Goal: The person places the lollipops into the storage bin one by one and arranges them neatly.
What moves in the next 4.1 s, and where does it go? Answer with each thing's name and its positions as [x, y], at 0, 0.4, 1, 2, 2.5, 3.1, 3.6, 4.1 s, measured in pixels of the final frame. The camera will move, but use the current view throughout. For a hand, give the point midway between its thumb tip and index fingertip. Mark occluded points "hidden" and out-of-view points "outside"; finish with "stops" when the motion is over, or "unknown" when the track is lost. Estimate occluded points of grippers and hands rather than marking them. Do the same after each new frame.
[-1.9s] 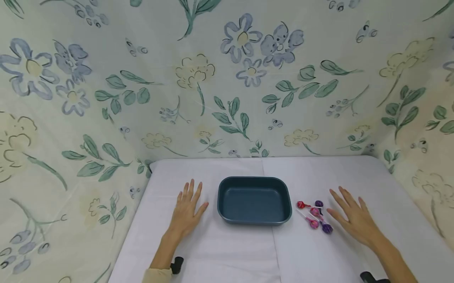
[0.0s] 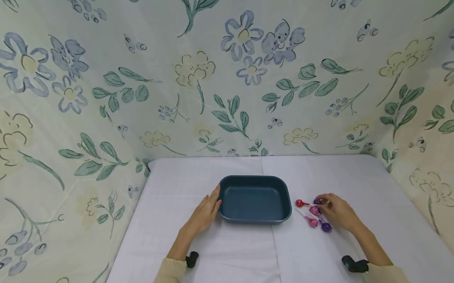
purple lollipop: [318, 203] [318, 204] [323, 207] [321, 191] [261, 186] [232, 200] stops
right hand: [322, 205] [322, 206] [326, 210] [330, 189] [266, 184] [235, 197] [237, 195] [295, 176]

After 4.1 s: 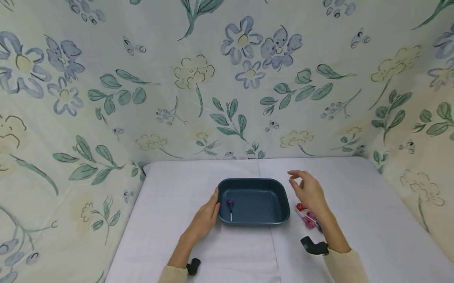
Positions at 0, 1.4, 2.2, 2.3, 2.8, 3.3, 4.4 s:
red lollipop: [302, 208] [303, 196] [252, 190] [246, 194] [238, 205] stops
right hand: [293, 178] [305, 199] [255, 189] [249, 192] [241, 204] [249, 197] [329, 230]

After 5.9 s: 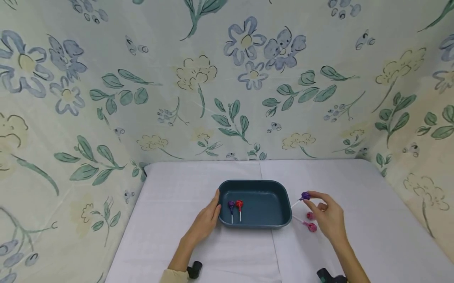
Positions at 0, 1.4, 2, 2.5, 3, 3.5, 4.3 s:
purple lollipop: [303, 198] [247, 207] stops
pink lollipop: [311, 216] [311, 216] [311, 216] [313, 216] [314, 217] [312, 192] [259, 204]
right hand: [310, 199] [256, 199] [317, 205] [316, 218] [316, 217] [315, 189] [263, 200]

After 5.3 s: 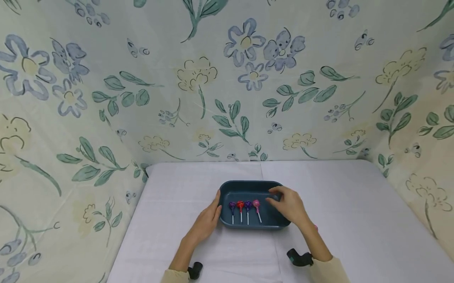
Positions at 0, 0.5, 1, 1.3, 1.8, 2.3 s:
pink lollipop: [310, 227] [309, 227] [312, 220] [311, 217] [294, 191] [268, 204]
right hand: [274, 197] [317, 229] [321, 225] [320, 219] [301, 189] [271, 201]

